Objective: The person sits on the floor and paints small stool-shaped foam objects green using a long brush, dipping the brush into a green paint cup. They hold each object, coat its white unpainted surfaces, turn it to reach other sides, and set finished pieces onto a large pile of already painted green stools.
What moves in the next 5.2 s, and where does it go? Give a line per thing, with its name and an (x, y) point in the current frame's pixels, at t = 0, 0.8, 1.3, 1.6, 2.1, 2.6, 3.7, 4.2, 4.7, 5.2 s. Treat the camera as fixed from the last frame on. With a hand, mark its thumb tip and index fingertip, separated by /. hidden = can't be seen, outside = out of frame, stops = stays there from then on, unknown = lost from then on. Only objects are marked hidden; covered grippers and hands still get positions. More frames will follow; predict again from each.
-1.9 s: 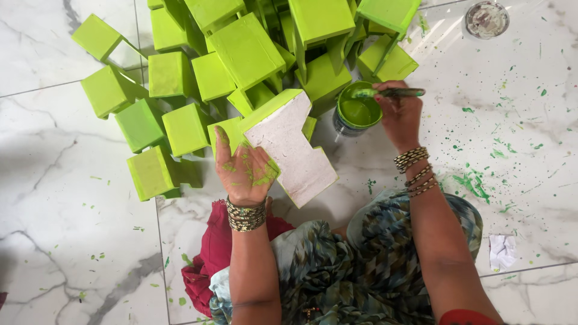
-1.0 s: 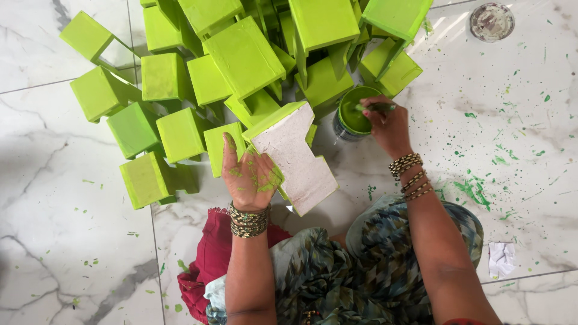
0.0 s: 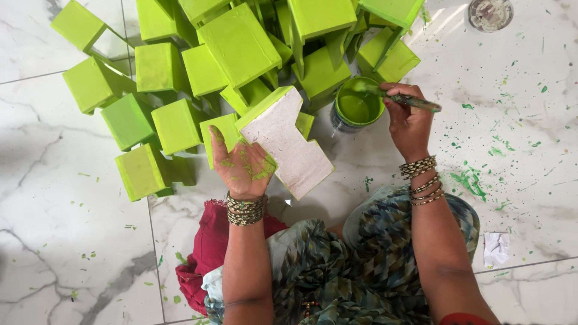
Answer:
partly painted green and white foam stool: (285, 141) (282, 136) (278, 134) (279, 134) (274, 134) stops
long paintbrush: (397, 97) (382, 96) (389, 100) (390, 100) (413, 97) (414, 101) (410, 102) (425, 97) (431, 102) (459, 99)
left hand: (210, 130)/(236, 119) (209, 134)/(233, 121) (207, 126)/(228, 117) (210, 133)/(230, 123) (199, 128)/(225, 119) (206, 132)/(232, 117) (196, 134)/(219, 113) (196, 136)/(221, 114) stops
right hand: (386, 96)/(389, 92) (373, 99)/(375, 92) (385, 103)/(384, 96) (383, 101)/(382, 94) (399, 94)/(407, 92) (402, 99)/(411, 95) (400, 102)/(407, 100) (416, 98)/(431, 89) (425, 100)/(438, 98) (445, 93)/(471, 94)

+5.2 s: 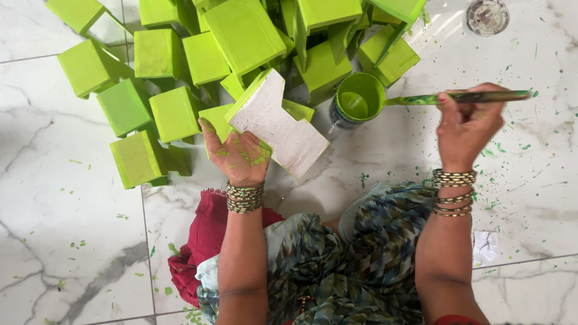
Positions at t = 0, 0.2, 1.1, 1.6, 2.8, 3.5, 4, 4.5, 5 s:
partly painted green and white foam stool: (277, 123) (279, 122) (329, 146) (321, 146) (319, 144) (320, 144) (322, 144) (320, 144) (317, 144)
long paintbrush: (454, 98) (446, 97) (441, 109) (428, 117) (436, 122) (462, 113) (481, 98) (475, 109) (452, 140)
left hand: (198, 126)/(226, 101) (204, 130)/(222, 105) (257, 143)/(305, 135) (255, 145)/(307, 130) (258, 146)/(308, 129) (252, 142)/(309, 126) (248, 142)/(306, 122) (245, 144)/(294, 121) (246, 149)/(301, 133)
right hand: (442, 92)/(465, 94) (439, 91)/(467, 91) (499, 105)/(492, 106) (469, 112)/(503, 81) (479, 121)/(513, 88) (503, 119)/(543, 97) (519, 102)/(560, 87) (507, 110)/(533, 99) (474, 146)/(520, 129)

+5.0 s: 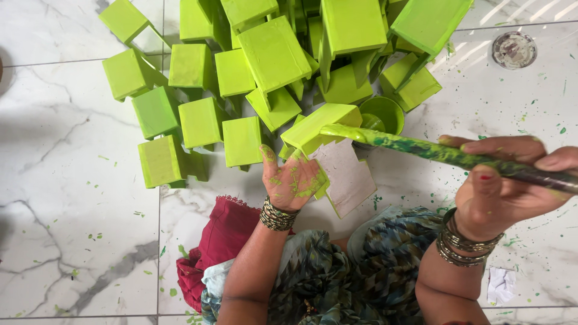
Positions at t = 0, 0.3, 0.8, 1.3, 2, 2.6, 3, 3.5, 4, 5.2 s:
partly painted green and white foam stool: (331, 153) (328, 152) (326, 151) (324, 151) (323, 152) (321, 151) stops
long paintbrush: (462, 160) (464, 180) (445, 196) (445, 199) (448, 199) (448, 206) (449, 201) (458, 191) (472, 189) (460, 187)
left hand: (262, 152)/(316, 141) (258, 151)/(312, 139) (256, 149)/(308, 140) (256, 148)/(312, 135) (258, 152)/(309, 141) (252, 144)/(310, 133) (252, 146)/(309, 132) (254, 151)/(310, 139) (249, 145)/(307, 130) (249, 147)/(307, 130)
right hand: (484, 167)/(532, 154) (475, 186)/(523, 169) (441, 200)/(488, 196) (446, 203)/(485, 199) (445, 196)/(474, 187) (450, 210)/(491, 206) (448, 201)/(484, 194) (464, 199)/(511, 195) (482, 198)/(531, 193) (455, 202)/(491, 204)

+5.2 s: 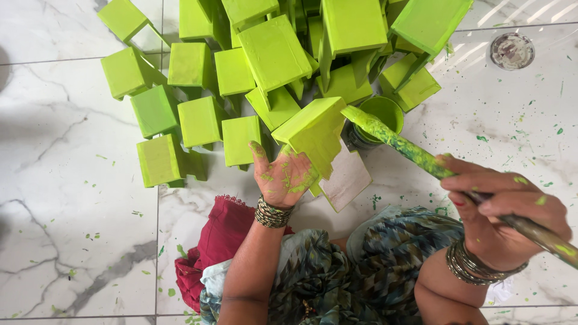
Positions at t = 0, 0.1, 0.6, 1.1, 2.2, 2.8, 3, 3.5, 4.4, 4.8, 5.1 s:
long paintbrush: (461, 183) (458, 185) (460, 193) (460, 195) (464, 197) (452, 199) (458, 211) (461, 217) (449, 226) (453, 225) (448, 231)
right hand: (456, 198)/(492, 200) (449, 193)/(478, 194) (456, 201)/(483, 200) (456, 204)/(486, 200) (467, 209)/(499, 205) (458, 208)/(483, 203) (463, 223)/(475, 212) (470, 233)/(482, 223) (457, 256)/(459, 234) (470, 248)/(469, 225) (472, 244)/(478, 221)

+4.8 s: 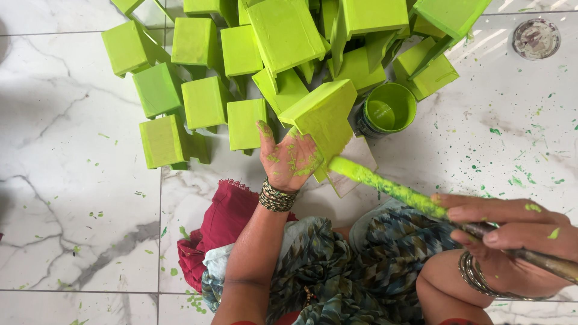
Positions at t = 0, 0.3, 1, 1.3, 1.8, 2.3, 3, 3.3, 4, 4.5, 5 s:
long paintbrush: (462, 219) (455, 224) (481, 192) (479, 185) (483, 184) (489, 176) (456, 211) (467, 205) (447, 217) (445, 223) (449, 227)
left hand: (258, 126)/(315, 115) (256, 125)/(312, 114) (249, 122)/(303, 110) (250, 123)/(303, 112) (251, 124)/(303, 112) (249, 125)/(301, 113) (249, 121)/(299, 112) (252, 121)/(303, 112) (253, 121)/(303, 112) (253, 121)/(309, 108) (254, 121)/(308, 106)
right hand: (478, 243)/(479, 220) (478, 239)/(487, 216) (480, 201)/(528, 199) (455, 177)/(522, 175) (476, 182)/(522, 189) (509, 191)/(550, 191) (459, 223)/(475, 228) (461, 216)/(482, 219) (458, 239)/(472, 237) (450, 245)/(469, 242) (452, 246)/(469, 246)

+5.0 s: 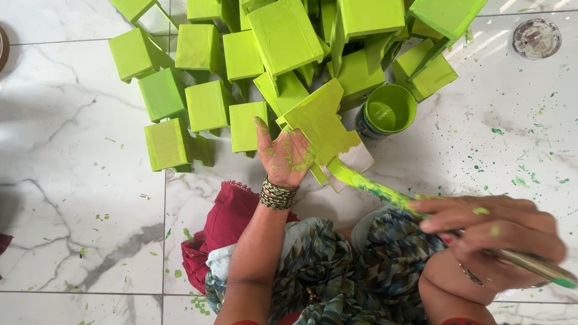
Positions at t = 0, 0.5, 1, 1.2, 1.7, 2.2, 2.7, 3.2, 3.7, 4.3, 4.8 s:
long paintbrush: (445, 222) (456, 231) (459, 237) (455, 231) (474, 234) (471, 195) (463, 172) (461, 179) (456, 180) (461, 175) (479, 174)
right hand: (448, 241)/(465, 240) (464, 242)/(471, 247) (464, 254)/(480, 260) (462, 250)/(479, 253) (502, 252)/(522, 266) (503, 203)/(534, 189) (463, 176)/(500, 174) (452, 186)/(484, 178) (450, 185)/(482, 176) (461, 179)/(501, 168) (500, 185)/(529, 185)

